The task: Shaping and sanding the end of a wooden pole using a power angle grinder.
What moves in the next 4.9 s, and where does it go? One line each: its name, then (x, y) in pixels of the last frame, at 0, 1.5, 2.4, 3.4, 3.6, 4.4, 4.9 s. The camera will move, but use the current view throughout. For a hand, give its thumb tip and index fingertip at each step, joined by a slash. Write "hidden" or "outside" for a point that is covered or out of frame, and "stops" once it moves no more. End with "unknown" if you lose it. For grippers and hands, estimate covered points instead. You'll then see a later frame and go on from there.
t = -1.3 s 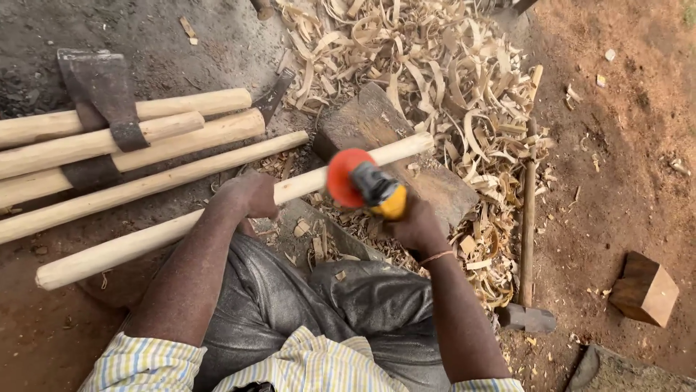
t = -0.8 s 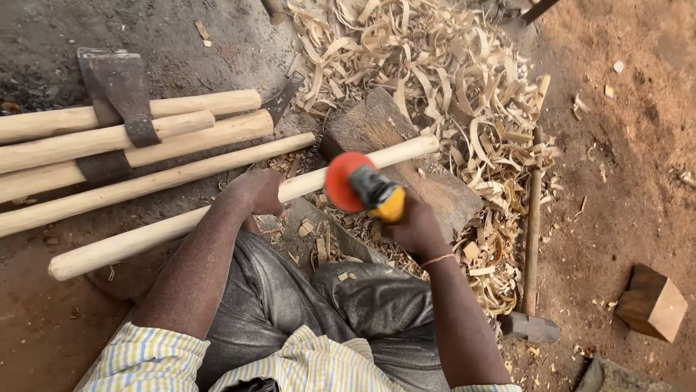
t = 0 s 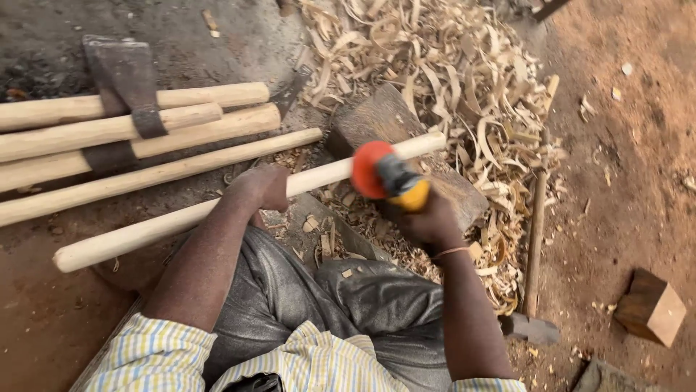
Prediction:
long pale wooden pole: (250, 199) (241, 200) (237, 201) stops
yellow angle grinder with orange disc: (408, 192) (434, 182) (401, 195) (436, 180) (389, 201) (413, 189) (386, 196)
right hand: (388, 209)/(404, 188) (426, 212)/(438, 185) (385, 217)/(399, 186) (424, 202)/(434, 183) (386, 222)/(395, 196) (398, 210)/(407, 186) (381, 221)/(390, 194)

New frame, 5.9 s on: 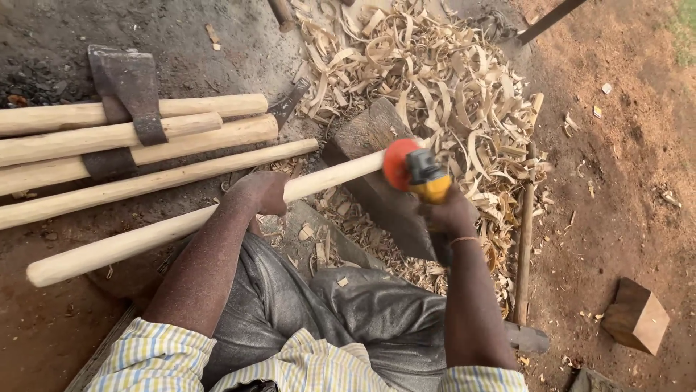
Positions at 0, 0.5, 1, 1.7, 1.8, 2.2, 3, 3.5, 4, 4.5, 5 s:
yellow angle grinder with orange disc: (432, 187) (427, 194) (401, 200) (414, 195) (430, 190) (372, 205) (424, 189) (393, 202) (385, 202) (425, 188) (429, 188)
right hand: (419, 209)/(427, 189) (417, 215)/(422, 190) (384, 223)/(397, 198) (396, 213)/(407, 193) (418, 212)/(430, 191) (369, 231)/(375, 202) (413, 210)/(421, 189) (374, 222)/(392, 185) (373, 225)/(381, 197) (416, 210)/(422, 191) (419, 210)/(428, 187)

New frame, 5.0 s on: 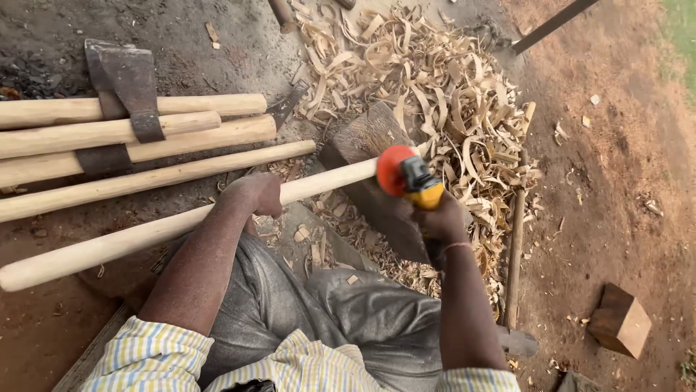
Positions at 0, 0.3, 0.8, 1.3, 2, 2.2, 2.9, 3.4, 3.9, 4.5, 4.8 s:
yellow angle grinder with orange disc: (424, 193) (387, 206) (420, 194) (427, 191) (426, 188) (394, 199) (377, 212) (422, 199) (440, 197) (431, 195) (391, 204)
right hand: (414, 214)/(422, 191) (377, 228)/(382, 197) (410, 213)/(413, 192) (414, 214)/(419, 194) (411, 210)/(421, 190) (373, 217)/(384, 195) (373, 233)/(379, 202) (409, 219)/(416, 199) (428, 217)/(435, 197) (421, 212)/(424, 199) (376, 222)/(390, 200)

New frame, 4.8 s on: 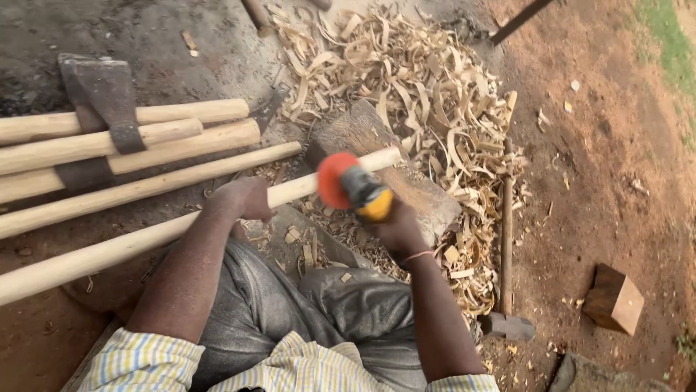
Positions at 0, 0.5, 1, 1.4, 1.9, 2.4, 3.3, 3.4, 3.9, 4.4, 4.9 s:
yellow angle grinder with orange disc: (374, 203) (409, 192) (411, 196) (364, 210) (379, 201) (414, 189) (365, 204) (376, 197) (367, 205) (402, 189) (415, 186)
right hand: (361, 221)/(373, 198) (399, 212)/(405, 192) (396, 213)/(407, 195) (363, 236)/(369, 209) (355, 213)/(368, 192) (399, 208)/(409, 184) (359, 226)/(366, 197) (362, 218)/(376, 190) (357, 223)/(365, 201) (392, 207)/(400, 193) (407, 207)/(411, 184)

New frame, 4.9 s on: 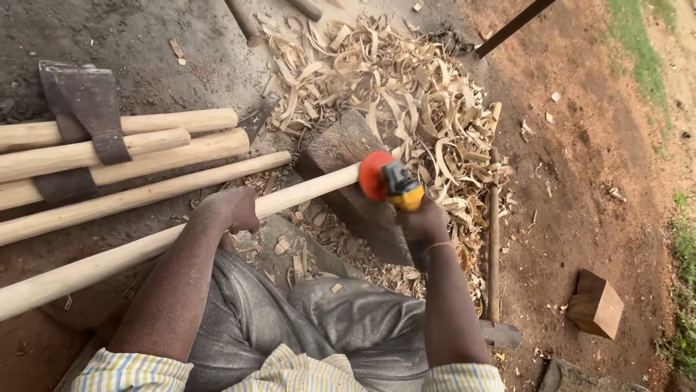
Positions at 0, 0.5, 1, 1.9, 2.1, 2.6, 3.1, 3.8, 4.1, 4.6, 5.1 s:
long pale wooden pole: (191, 232) (192, 230) (195, 230) (192, 233) (193, 227) (187, 225) (202, 216) (219, 209) (235, 192) (246, 207) (243, 212)
yellow angle grinder with orange disc: (406, 196) (380, 205) (359, 217) (408, 192) (390, 197) (429, 202) (462, 281) (446, 278) (442, 275) (401, 229) (379, 220)
left hand: (252, 231)/(249, 215) (257, 233)/(253, 211) (250, 231)/(250, 210) (256, 230)/(247, 216) (249, 220)/(243, 211) (246, 216)/(241, 204) (256, 206)/(253, 196) (225, 224)/(227, 206) (232, 219)/(234, 198) (241, 224)/(244, 209) (242, 228)/(243, 216)
right hand: (398, 216)/(402, 193) (370, 223)/(380, 202) (356, 240)/(365, 214) (400, 213)/(405, 196) (381, 220)/(387, 195) (422, 227)/(437, 210) (458, 283)/(458, 265) (450, 285)/(436, 257) (444, 280)/(435, 257) (387, 252)/(395, 225) (366, 242)/(374, 210)

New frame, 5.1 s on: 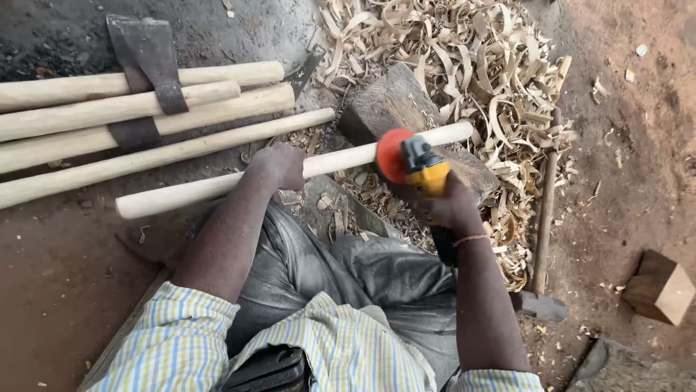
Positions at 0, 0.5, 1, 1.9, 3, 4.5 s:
long pale wooden pole: (296, 169) (291, 170) (289, 169) (293, 165) (287, 165) (425, 218)
yellow angle grinder with orange disc: (430, 181) (429, 179) (429, 178) (428, 176) (430, 172) (503, 239)
left hand: (295, 184)/(296, 173) (297, 190)/(297, 169) (303, 194)/(298, 166) (300, 191)/(302, 173) (301, 184)/(300, 168) (460, 311)/(462, 302)
right hand: (415, 202)/(425, 171) (416, 204)/(428, 173) (420, 202)/(435, 175) (414, 195)/(424, 164) (424, 193)/(428, 159) (498, 237)/(486, 220)

